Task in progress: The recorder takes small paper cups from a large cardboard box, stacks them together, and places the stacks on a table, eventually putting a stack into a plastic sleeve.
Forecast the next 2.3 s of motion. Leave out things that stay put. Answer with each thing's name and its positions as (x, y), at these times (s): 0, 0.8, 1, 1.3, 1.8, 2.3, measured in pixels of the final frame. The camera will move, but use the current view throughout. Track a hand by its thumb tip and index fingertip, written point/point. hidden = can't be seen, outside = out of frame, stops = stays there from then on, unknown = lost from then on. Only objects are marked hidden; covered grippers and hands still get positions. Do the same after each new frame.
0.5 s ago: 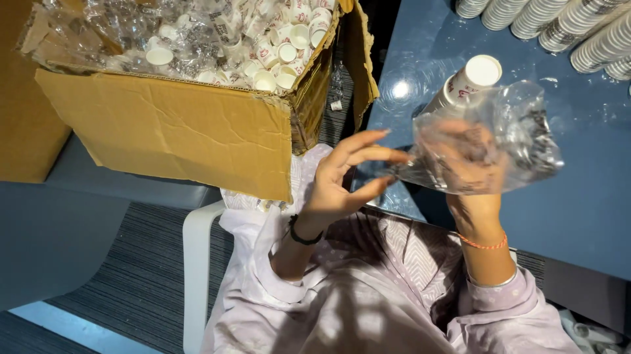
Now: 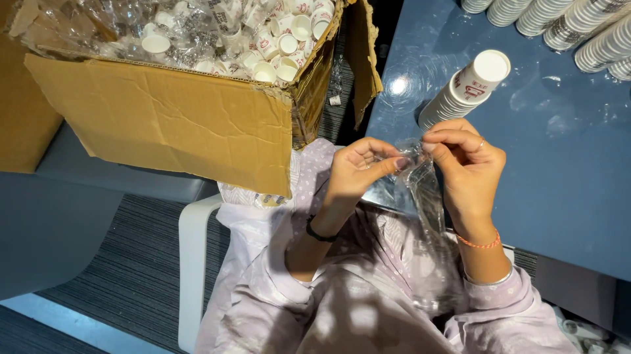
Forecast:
clear printed plastic sleeve: (430, 218) (472, 22) (482, 26) (482, 49) (571, 76) (559, 46)
left hand: (398, 166)/(398, 153) (451, 69)/(465, 47) (456, 58)/(469, 47) (452, 54)/(467, 38) (441, 66)/(441, 64) (433, 82)/(426, 88)
right hand: (427, 144)/(428, 137) (545, 63)/(539, 83) (557, 65)/(556, 83) (536, 53)/(533, 78) (504, 68)/(502, 90) (486, 88)/(476, 95)

